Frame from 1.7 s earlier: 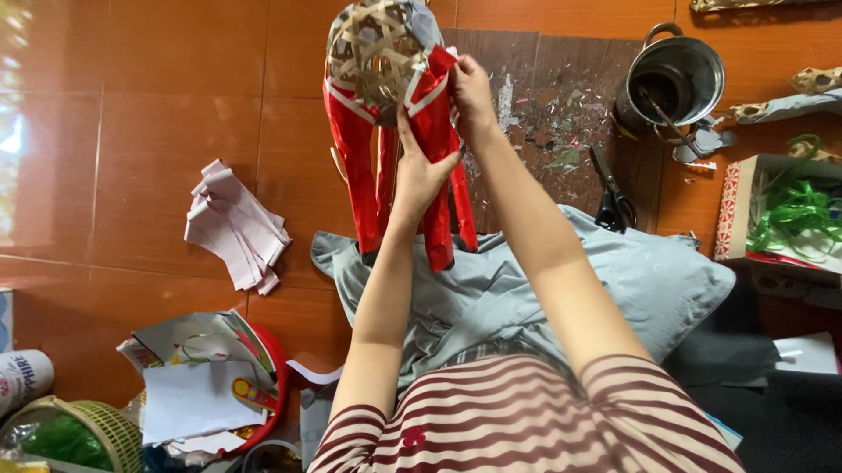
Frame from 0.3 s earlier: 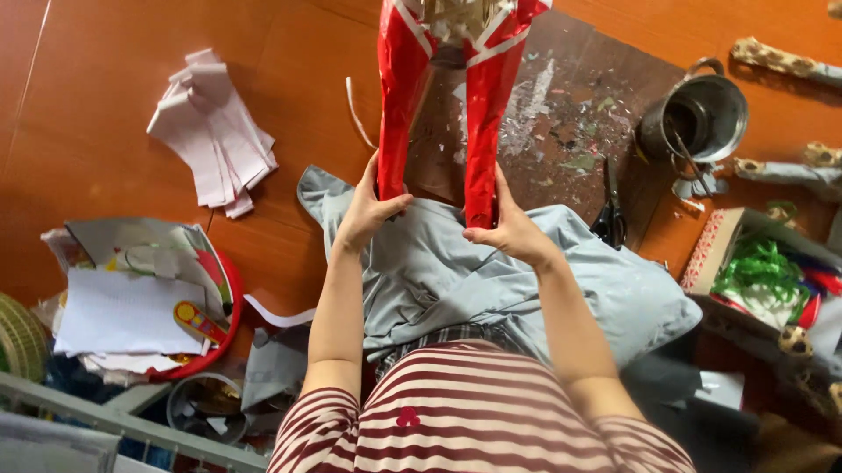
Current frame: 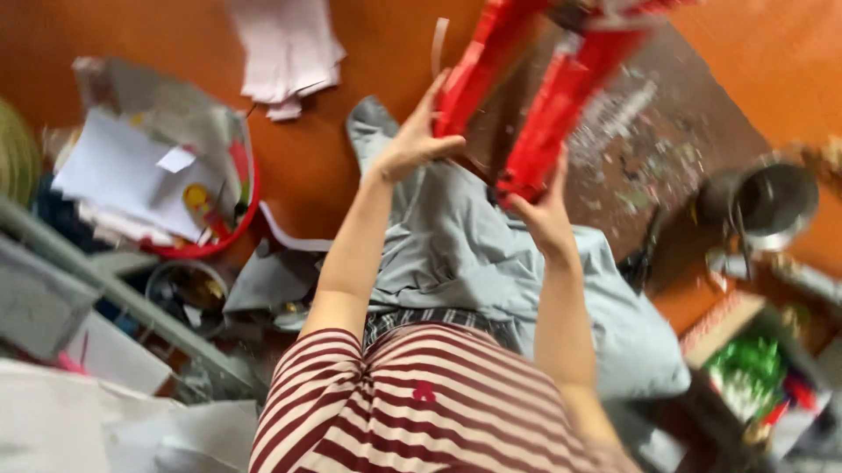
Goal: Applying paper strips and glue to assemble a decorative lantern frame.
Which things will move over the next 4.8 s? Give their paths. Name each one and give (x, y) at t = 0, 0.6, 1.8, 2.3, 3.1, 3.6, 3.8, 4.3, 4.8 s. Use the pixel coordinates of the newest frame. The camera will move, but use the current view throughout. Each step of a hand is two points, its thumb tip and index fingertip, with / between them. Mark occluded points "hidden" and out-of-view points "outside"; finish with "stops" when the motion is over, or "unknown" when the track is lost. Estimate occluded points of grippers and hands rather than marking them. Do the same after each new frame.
bamboo horse frame with red legs: (553, 46) (522, 87) stops
pile of folded pink paper strips: (292, 53) (292, 53) (292, 39) (275, 27) (301, 75) (299, 102) (304, 116) stops
folded bundle of pale pink paper strips: hidden hidden hidden hidden hidden hidden hidden (318, 98) (380, 85)
left hand: (461, 141)/(450, 73) (277, 101)/(258, 89) (291, 84)/(283, 68) (313, 67)/(312, 23) (338, 131)/(341, 123) (331, 112)/(313, 87) (309, 58)/(312, 38) (293, 75)/(294, 72) (365, 124)/(358, 114)
right hand: (509, 199)/(565, 140) (509, 216)/(503, 206) (494, 218)/(498, 202) (492, 213)/(497, 198) (489, 209)/(496, 194) (488, 208)/(495, 192) (488, 207)/(496, 191) (485, 205)/(494, 189) (477, 233)/(481, 219)

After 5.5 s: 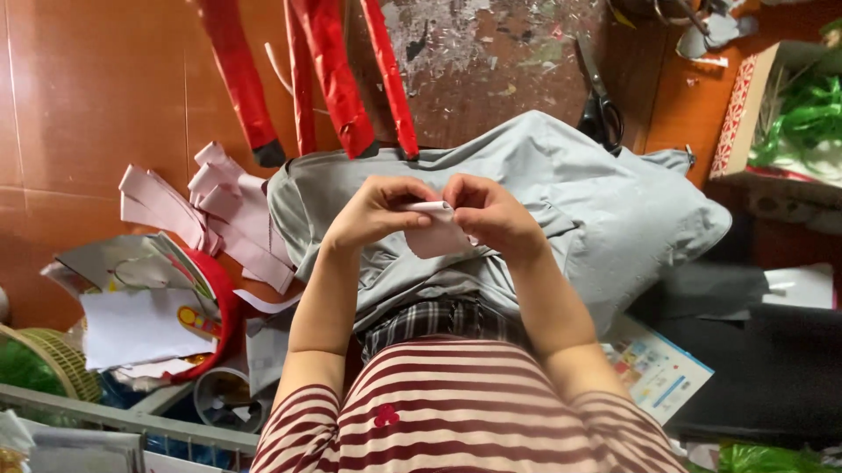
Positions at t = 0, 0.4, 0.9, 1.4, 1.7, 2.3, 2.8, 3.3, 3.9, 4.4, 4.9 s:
black pinking shears: (597, 99) (597, 99) (597, 99) (597, 99) (597, 99) (597, 99) (597, 99) (597, 99) (597, 99) (597, 99) (611, 56)
folded bundle of pale pink paper strips: (435, 229) (442, 227) (429, 223) (433, 200) (439, 204) (448, 198) (446, 200) (443, 192) (399, 139) (387, 167) (415, 200)
left hand: (427, 222)/(435, 202) (434, 216)/(442, 193) (419, 213)/(428, 184) (429, 186)/(431, 178) (432, 189)/(431, 178) (442, 192)/(440, 180) (443, 191)/(442, 179) (447, 175)/(441, 170) (339, 90)/(381, 63) (378, 128)/(399, 117) (396, 168)/(405, 146)
right hand: (457, 215)/(454, 206) (463, 206)/(458, 203) (447, 199)/(443, 198) (450, 185)/(450, 176) (454, 181)/(455, 177) (459, 179)/(460, 181) (463, 178)/(467, 177) (448, 185)/(448, 175) (438, 178)/(440, 170) (535, 118)/(530, 112) (620, 87)/(634, 43)

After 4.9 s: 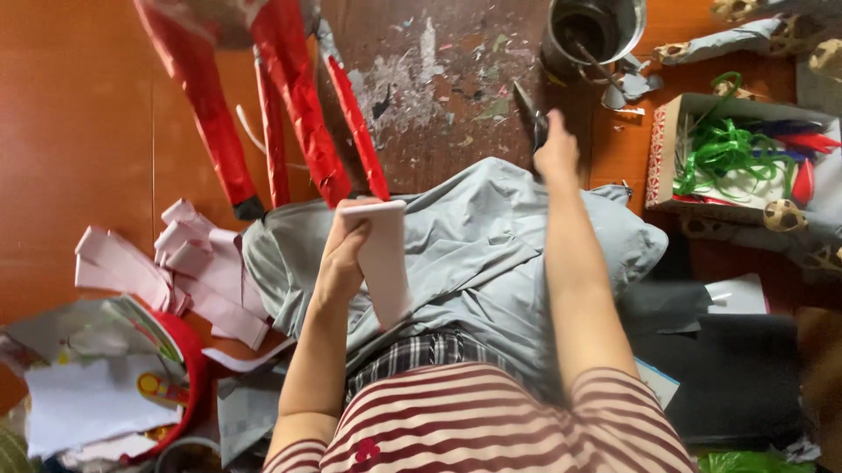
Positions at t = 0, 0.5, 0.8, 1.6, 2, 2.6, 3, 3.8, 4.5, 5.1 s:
black pinking shears: (537, 121) (459, 285) (453, 305) (451, 303) (441, 300) (429, 297) (431, 294) (467, 264) (444, 303) (459, 288)
folded bundle of pale pink paper strips: (383, 256) (385, 225) (392, 242) (378, 228) (401, 244) (407, 248) (415, 255) (429, 238) (397, 240) (410, 235)
left hand: (362, 228)/(370, 207) (377, 223)/(378, 206) (383, 226)/(384, 205) (370, 241)/(371, 195) (386, 253)/(399, 212) (403, 251)/(411, 222) (416, 258)/(425, 237) (402, 244)/(393, 228) (396, 222)/(422, 219) (407, 227)/(414, 241)
right hand: (548, 145)/(553, 111) (509, 334)/(466, 267) (488, 346)/(451, 280) (489, 341)/(449, 285) (483, 336)/(441, 283) (471, 328)/(433, 286) (467, 326)/(435, 283) (463, 243)/(479, 209) (456, 358)/(436, 294) (469, 335)/(448, 275)

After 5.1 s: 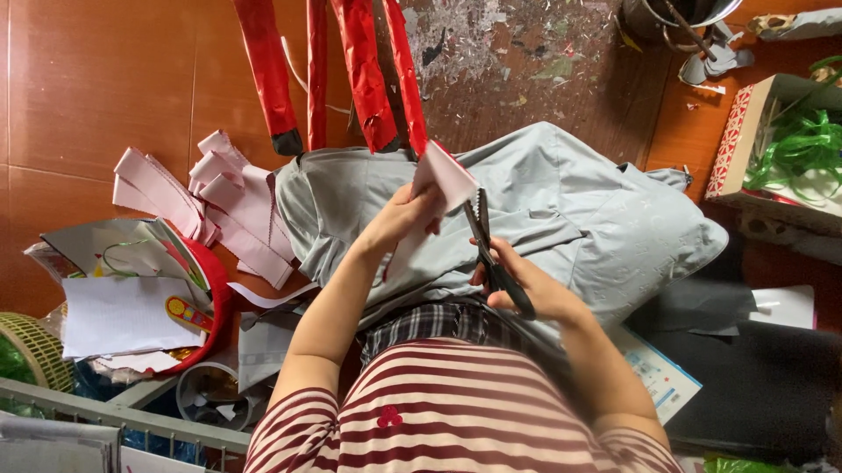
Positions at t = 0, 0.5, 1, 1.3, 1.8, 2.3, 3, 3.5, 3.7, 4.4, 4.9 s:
black pinking shears: (489, 258) (489, 245) (581, 99) (594, 92) (592, 79) stops
thin glue brush: (689, 29) (689, 29) (689, 29) (689, 29) (689, 29) outside (616, 13) (460, 46) (467, 70) (480, 171) (468, 72)
folded bundle of pale pink paper strips: (437, 194) (454, 202) (454, 169) (448, 141) (475, 109) (485, 85) (488, 86) (500, 62) (501, 65) (504, 73) (496, 62)
red paper strip with white back: hidden hidden hidden hidden hidden hidden (459, 82) (467, 88) (468, 91) (469, 85) (462, 108)
left hand: (435, 185)/(440, 202) (438, 196)/(455, 188) (461, 159)/(472, 159) (459, 119)/(475, 131) (463, 127)/(473, 137) (461, 127)/(463, 121) (460, 127)/(463, 127) (466, 141)/(475, 132) (465, 140)/(477, 135) (461, 130)/(475, 126) (456, 150)/(470, 148)
right hand: (488, 306)/(472, 241) (505, 290)/(472, 237) (559, 132)/(589, 89) (582, 140)/(617, 98) (495, 76)/(490, 71) (693, 39)/(694, 30) (626, 70)/(610, 74) (499, 101)/(486, 73) (497, 135)/(487, 100) (502, 224)/(503, 202) (490, 128)/(490, 101)

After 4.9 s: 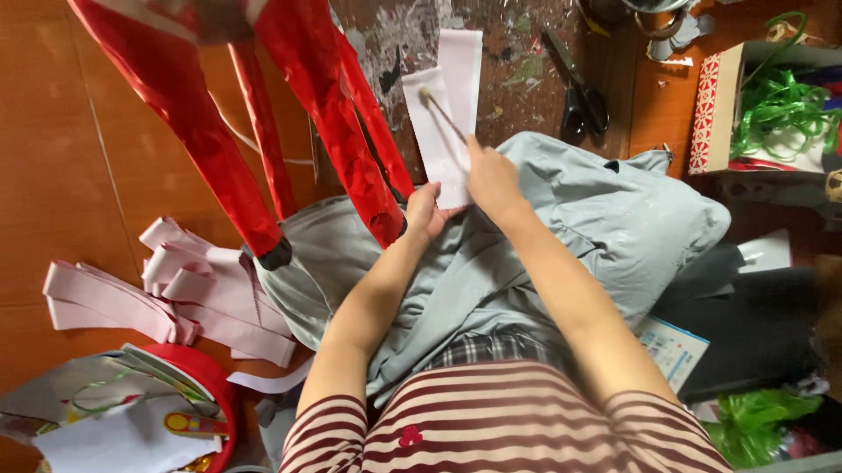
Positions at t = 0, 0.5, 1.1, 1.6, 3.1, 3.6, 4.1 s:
bamboo horse frame with red legs: (243, 72) (243, 72) (243, 72) (243, 72) (243, 72) (104, 16) (90, 17)
thin glue brush: (446, 117) (453, 117) (635, 5) stops
folded bundle of pale pink paper strips: (460, 85) (456, 84) (454, 96) (420, 99) stops
red paper strip with white back: (435, 138) (435, 136) (429, 144) (456, 204) outside outside outside
left hand: (439, 183)/(452, 176) (437, 180)/(450, 172) (434, 174)/(448, 167) (449, 204)/(439, 175) (57, 16)/(82, 20) outside outside
right hand: (476, 164)/(469, 135) (483, 159)/(478, 134) (627, 39)/(613, 36) (494, 171)/(490, 165) outside outside outside

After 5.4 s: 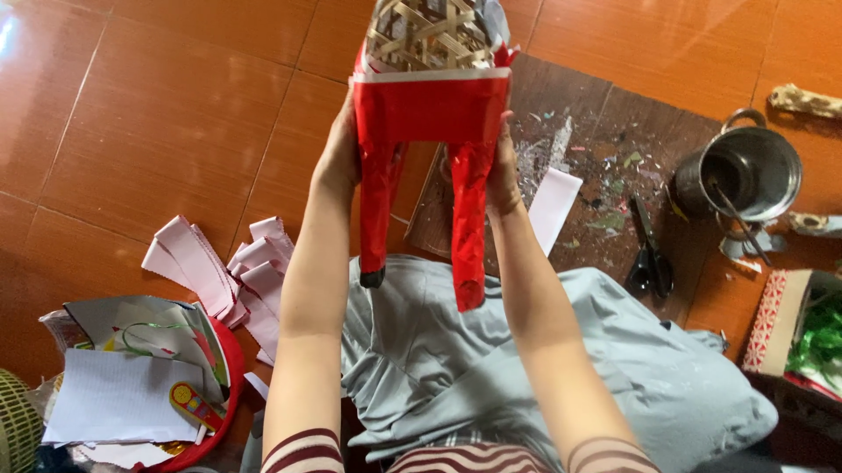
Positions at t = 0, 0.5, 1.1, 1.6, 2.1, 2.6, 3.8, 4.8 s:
bamboo horse frame with red legs: (428, 131) (452, 103) stops
thin glue brush: (739, 221) (739, 221) (718, 167) (677, 191) (542, 196) (522, 235) (506, 195) (684, 202)
folded bundle of pale pink paper strips: (551, 210) (560, 198) (540, 207) (548, 204) (543, 185) (541, 190) (540, 190) (526, 182)
red paper strip with white back: (430, 106) (413, 70) stops
left hand: (353, 80)/(386, 84) (426, 263)/(439, 256) (509, 255)/(498, 235) (508, 244)/(502, 245) (505, 243)/(508, 239) (502, 249)/(510, 243) (493, 255)/(507, 256) (490, 238)/(497, 238)
right hand: (509, 115)/(463, 105) (545, 227)/(547, 230) (721, 221)/(724, 195) (671, 215)/(663, 208) (571, 238)/(559, 216) (547, 281)/(536, 256) (520, 241)/(513, 214) (592, 216)/(586, 215)

